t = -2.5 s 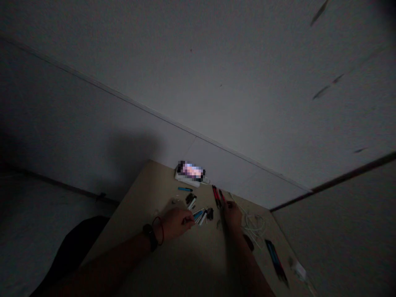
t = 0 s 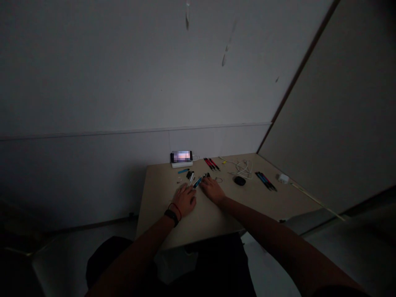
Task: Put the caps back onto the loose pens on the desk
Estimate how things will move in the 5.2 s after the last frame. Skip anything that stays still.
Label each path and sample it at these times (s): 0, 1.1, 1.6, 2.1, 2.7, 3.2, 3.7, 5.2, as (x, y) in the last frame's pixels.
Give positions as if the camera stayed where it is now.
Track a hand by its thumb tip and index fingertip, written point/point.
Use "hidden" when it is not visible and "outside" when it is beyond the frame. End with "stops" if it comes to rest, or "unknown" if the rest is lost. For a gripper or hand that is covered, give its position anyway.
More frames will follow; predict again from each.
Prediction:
white pen barrel with black grip: hidden hidden (191, 182) (198, 179) (199, 178) stops
left hand: (194, 200)/(197, 194) (193, 179)/(194, 173) (194, 179)/(194, 173) (196, 181)/(196, 175) (199, 183)/(198, 178) (198, 183)/(198, 179) (197, 180)/(198, 176) (180, 178)/(180, 179)
right hand: (202, 188)/(199, 185) (196, 180)/(189, 176) (196, 173)/(194, 173) (199, 169)/(200, 172) (201, 167)/(203, 167) (200, 167)/(201, 170) (200, 167)/(201, 168) (197, 169)/(195, 172)

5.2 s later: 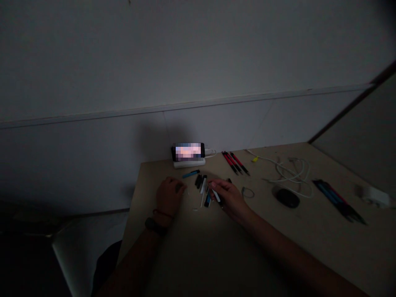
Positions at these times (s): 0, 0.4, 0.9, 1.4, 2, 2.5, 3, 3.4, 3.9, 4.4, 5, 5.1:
white pen barrel with black grip: (217, 197) (216, 198) (215, 200) (214, 200) (214, 199) (213, 200) (211, 203) (211, 204) (211, 204) (211, 205) (213, 204) (214, 202)
left hand: (184, 187)/(183, 188) (183, 186)/(183, 187) (182, 186)/(183, 187) (182, 185)/(183, 187) (183, 185)/(188, 184) (188, 187)/(189, 184) (198, 193)/(204, 190) (198, 192)/(203, 190) (199, 194)/(204, 191) (201, 194)/(206, 192) (204, 199)/(209, 187) (202, 197)/(206, 185)
right hand: (211, 184)/(208, 184) (209, 186)/(206, 185) (209, 186)/(206, 187) (207, 187)/(205, 187) (208, 186)/(205, 185) (207, 187)/(205, 187) (202, 192)/(203, 195) (202, 194)/(203, 197) (202, 194)/(201, 195) (202, 193)/(201, 197) (204, 191)/(204, 190) (206, 189)/(205, 190)

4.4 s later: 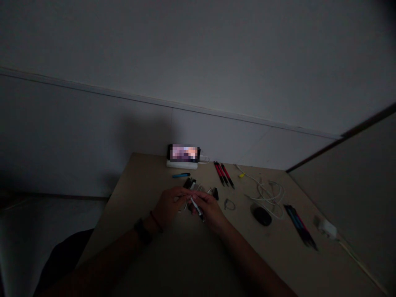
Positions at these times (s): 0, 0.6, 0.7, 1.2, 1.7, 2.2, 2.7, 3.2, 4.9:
white pen barrel with black grip: (197, 209) (199, 208) (200, 206) (202, 203) (203, 200) (190, 197) (175, 179) (174, 179) hidden
left hand: (189, 196)/(194, 195) (191, 201)/(199, 190) (190, 199)/(197, 189) (185, 194)/(188, 184) (186, 190)/(187, 182) (192, 200)/(193, 192) (179, 181)/(178, 180) (179, 181)/(177, 181) unknown
right hand: (191, 196)/(188, 199) (194, 194)/(192, 193) (196, 192)/(194, 193) (209, 186)/(213, 178) (205, 187)/(205, 184) (200, 192)/(200, 190) (188, 206)/(184, 203) (189, 207)/(186, 210) (208, 189)/(204, 188)

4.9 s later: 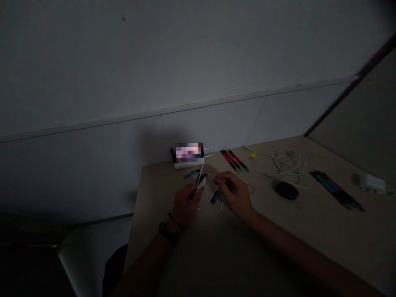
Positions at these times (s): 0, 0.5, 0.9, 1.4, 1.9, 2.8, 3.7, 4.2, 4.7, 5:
white pen barrel with black grip: hidden (212, 199) (213, 201) (201, 190) (202, 189) (203, 190) (202, 190) (195, 184) (193, 183) (177, 177)
thin white pen refill: hidden (209, 178) (205, 180) (226, 176) (220, 184) (213, 185) (213, 185) (203, 174) (197, 172) (174, 168)
right hand: (216, 181)/(213, 180) (209, 184)/(207, 188) (206, 189)/(204, 188) (220, 178)/(218, 178) (215, 187)/(209, 189) (214, 183)/(212, 193) (211, 184)/(211, 194) (206, 190)/(202, 184) (202, 196)/(198, 198) (203, 199)/(200, 199)

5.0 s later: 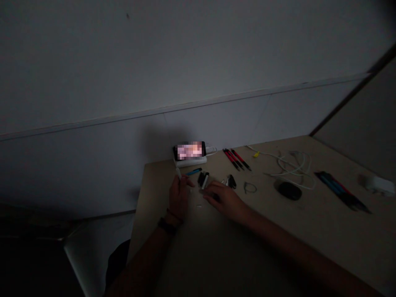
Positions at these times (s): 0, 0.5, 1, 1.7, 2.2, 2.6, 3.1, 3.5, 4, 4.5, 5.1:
white pen barrel with black grip: (179, 176) (175, 176) (176, 175) (176, 175) (174, 174) (174, 174) (174, 175) (175, 175) (176, 176) (178, 176) (189, 179)
left hand: (184, 178)/(189, 180) (180, 176)/(185, 178) (180, 175)/(185, 179) (180, 176)/(185, 178) (178, 175)/(183, 179) (178, 176)/(184, 182) (178, 177)/(184, 182) (178, 177)/(185, 182) (179, 177)/(185, 182) (181, 177)/(187, 185) (192, 183)/(196, 188)
right hand: (204, 198)/(201, 198) (199, 210)/(198, 212) (200, 209)/(199, 212) (213, 184)/(210, 184) (212, 180)/(207, 180) (204, 174)/(203, 177) (203, 173)/(204, 177) (204, 174)/(204, 178) (204, 175)/(205, 179) (203, 173)/(203, 174) (208, 176)/(208, 174)

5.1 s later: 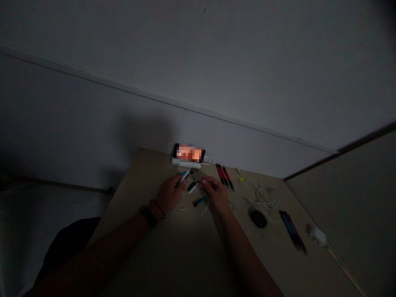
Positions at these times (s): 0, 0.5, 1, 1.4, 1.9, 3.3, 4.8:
white pen barrel with black grip: (184, 177) (193, 188) (193, 188) (193, 188) (193, 189) (172, 170) (192, 187)
thin white pen refill: hidden (205, 182) (205, 182) (204, 183) (203, 183) (172, 160) (201, 183)
black pen cap section: (191, 186) hidden hidden hidden hidden (191, 187) (221, 177)
left hand: (186, 182)/(187, 188) (193, 192)/(194, 195) (193, 192)/(192, 197) (193, 193)/(192, 196) (193, 193)/(193, 194) (176, 172)/(178, 180) (191, 190)/(192, 190)
right hand: (203, 181)/(201, 180) (215, 180)/(212, 179) (214, 180)/(213, 180) (211, 182)/(211, 182) (204, 184)/(204, 184) (194, 188)/(192, 187) (223, 178)/(225, 173)

